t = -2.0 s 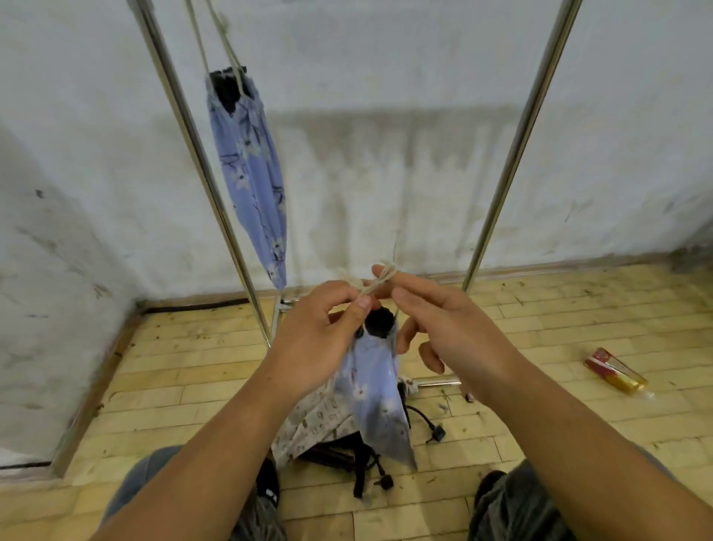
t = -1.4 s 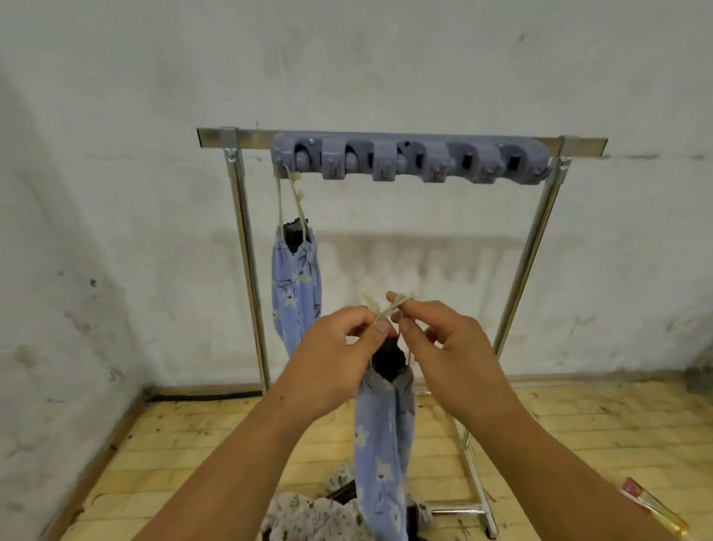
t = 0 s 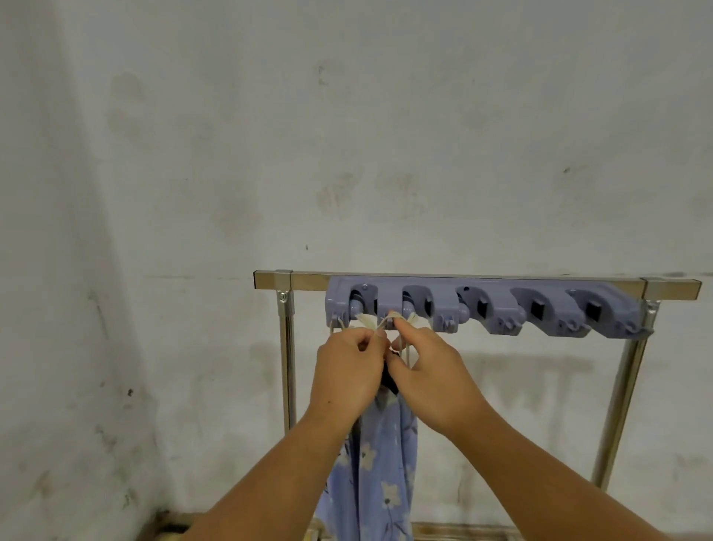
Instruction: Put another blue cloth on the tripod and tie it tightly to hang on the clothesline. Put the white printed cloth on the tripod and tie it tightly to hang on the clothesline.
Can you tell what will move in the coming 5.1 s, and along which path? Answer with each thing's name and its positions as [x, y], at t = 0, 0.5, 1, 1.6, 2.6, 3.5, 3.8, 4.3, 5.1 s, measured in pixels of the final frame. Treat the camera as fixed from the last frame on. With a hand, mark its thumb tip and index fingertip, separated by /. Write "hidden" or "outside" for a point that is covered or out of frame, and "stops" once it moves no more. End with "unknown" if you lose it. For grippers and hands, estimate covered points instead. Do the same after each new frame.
blue floral drawstring bag: [387, 469] [402, 473] [387, 476] outside stops
left hand: [381, 325]/[391, 353] [385, 330]/[400, 354] [384, 346]/[400, 362] [382, 514]/[391, 527] outside outside outside outside outside
right hand: [391, 345]/[387, 308] [395, 359]/[394, 314] [393, 383]/[386, 340] [420, 529]/[412, 489] outside outside outside outside outside

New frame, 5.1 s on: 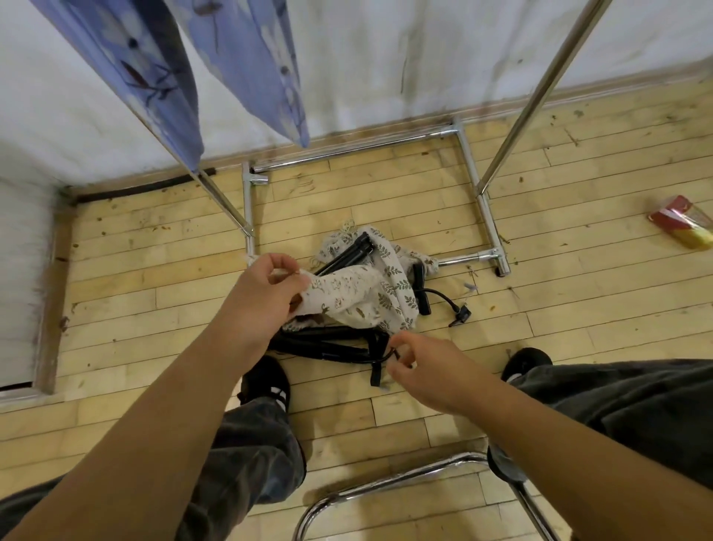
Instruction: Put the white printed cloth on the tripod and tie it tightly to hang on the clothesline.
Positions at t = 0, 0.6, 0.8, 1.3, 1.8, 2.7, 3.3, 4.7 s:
white animal-print drawstring bag: [340, 292] [342, 334] [352, 325] [382, 342] [379, 309] [368, 341] [373, 328] [354, 304]
left hand: [306, 276]/[303, 271] [304, 305]/[319, 282] [301, 271]/[307, 253] [368, 311]/[367, 279] [372, 331]/[371, 311] [328, 282]/[320, 282] [330, 328]/[341, 276] [350, 333]/[327, 254]
right hand: [386, 358]/[385, 336] [376, 389]/[375, 317] [382, 361]/[381, 359] [390, 306]/[388, 314] [394, 290]/[383, 294] [403, 291]/[394, 309] [412, 293]/[403, 303] [464, 312]/[462, 313]

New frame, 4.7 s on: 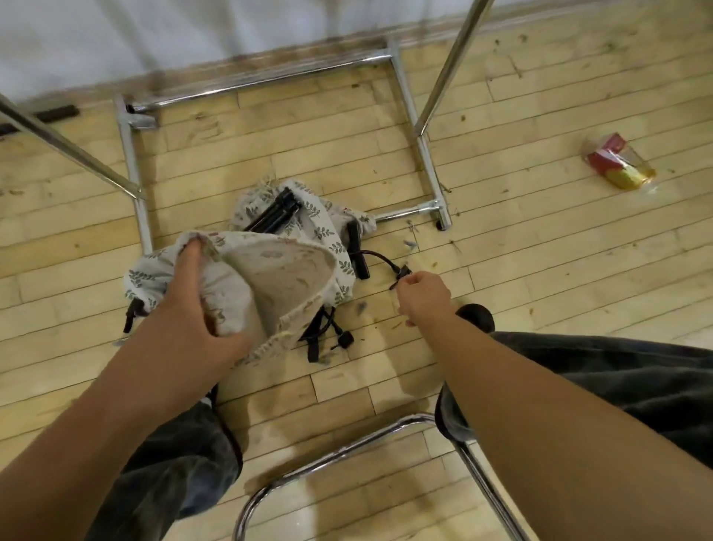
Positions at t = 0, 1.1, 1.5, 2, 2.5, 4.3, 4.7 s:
white animal-print drawstring bag: [258, 290] [317, 252] [319, 252] [325, 255] [303, 269] [127, 296] [135, 295]
black tripod-like pump with hose: [271, 215] [271, 215] [271, 215] [271, 215] [271, 215] [271, 215] [262, 257]
left hand: [253, 331]/[207, 227] [314, 293]/[306, 231] [317, 295]/[290, 212] [306, 303]/[285, 198] [291, 313]/[253, 201] [163, 352]/[37, 272] unknown
right hand: [403, 278]/[400, 278] [450, 251]/[447, 238] [447, 259]/[445, 262] [409, 235]/[402, 239] [372, 227]/[359, 223] [268, 246]/[247, 218] [258, 261]/[239, 228]

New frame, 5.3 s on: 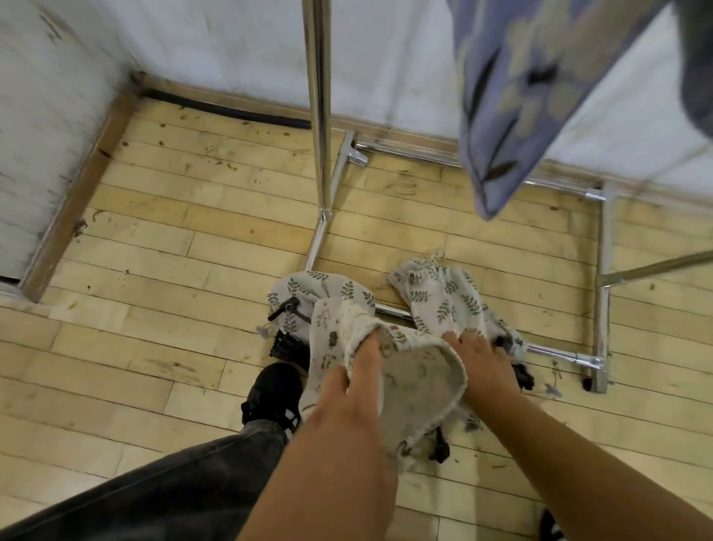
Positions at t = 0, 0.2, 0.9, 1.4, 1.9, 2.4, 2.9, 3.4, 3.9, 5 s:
white animal-print drawstring bag: [396, 374] [417, 397] [457, 471] outside outside outside outside outside outside outside
black tripod-like pump with hose: [490, 368] [483, 385] [633, 471] outside outside outside outside outside outside outside
left hand: [389, 442]/[376, 327] [394, 448]/[372, 316] outside/[370, 340] outside/[393, 441] outside/[369, 418] outside/[381, 421] outside/[311, 381] outside outside outside
right hand: [436, 370]/[444, 344] [483, 394]/[484, 372] outside outside outside outside outside outside outside outside

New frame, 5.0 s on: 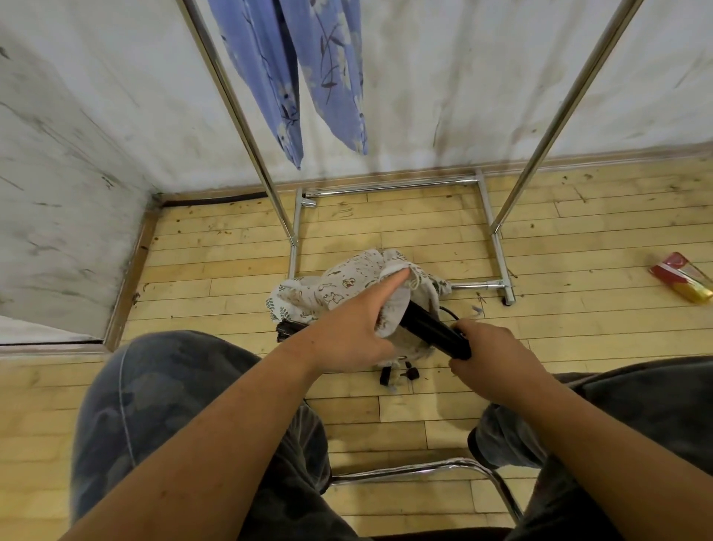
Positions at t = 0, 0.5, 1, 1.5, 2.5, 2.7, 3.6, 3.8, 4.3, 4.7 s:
white animal-print drawstring bag: [368, 292] [401, 304] [405, 306] [380, 291] [377, 290] [388, 299] [380, 295] [389, 297] [392, 289] [379, 297]
black tripod-like pump with hose: [440, 334] [436, 352] [436, 352] [432, 333] [439, 335] [442, 345] [437, 335] [438, 340] [452, 340] [454, 334]
left hand: [398, 344]/[406, 266] [380, 327]/[398, 267] [404, 346]/[422, 274] [378, 291]/[375, 263] [372, 296]/[366, 283] [389, 304]/[386, 297] [361, 312]/[367, 295] [390, 314]/[391, 309] [416, 337]/[416, 330] [331, 239]/[312, 240]
right hand: [453, 358]/[445, 334] [444, 370]/[426, 324] [440, 359]/[424, 321] [449, 350]/[420, 311] [447, 346]/[415, 311] [447, 355]/[414, 319] [441, 346]/[426, 297] [440, 351]/[427, 296] [440, 350]/[429, 307] [437, 355]/[441, 330]

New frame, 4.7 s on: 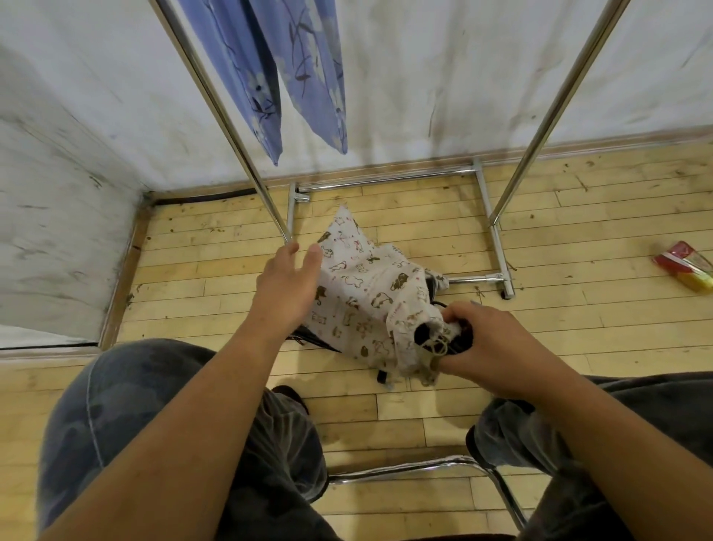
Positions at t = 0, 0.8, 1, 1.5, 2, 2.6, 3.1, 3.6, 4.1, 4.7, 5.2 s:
white animal-print drawstring bag: [368, 299] [380, 298] [387, 283] [403, 285] [411, 296] [410, 291] [419, 296] [400, 351] [417, 316] [416, 322] [419, 334]
black tripod-like pump with hose: [446, 338] [440, 336] [446, 338] [452, 354] [468, 358] [464, 354] [461, 331] [406, 301] [390, 313] [391, 314] [401, 309]
left hand: [315, 239]/[298, 240] [366, 279]/[346, 269] [413, 324]/[385, 308] [417, 314]/[415, 310] [415, 322]/[434, 336] [435, 323]/[437, 329] [413, 330]/[428, 288] [384, 294]/[391, 293] [348, 305]/[367, 285] [346, 317]/[355, 300] [361, 299]/[373, 290]
right hand: [428, 360]/[432, 333] [425, 343]/[432, 331] [426, 334]/[433, 327] [425, 333]/[427, 331] [449, 327]/[445, 336] [439, 321]/[433, 324] [451, 291]/[434, 299] [451, 306]/[444, 326] [470, 290]/[471, 327] [471, 279]/[474, 281] [476, 271]/[481, 297]

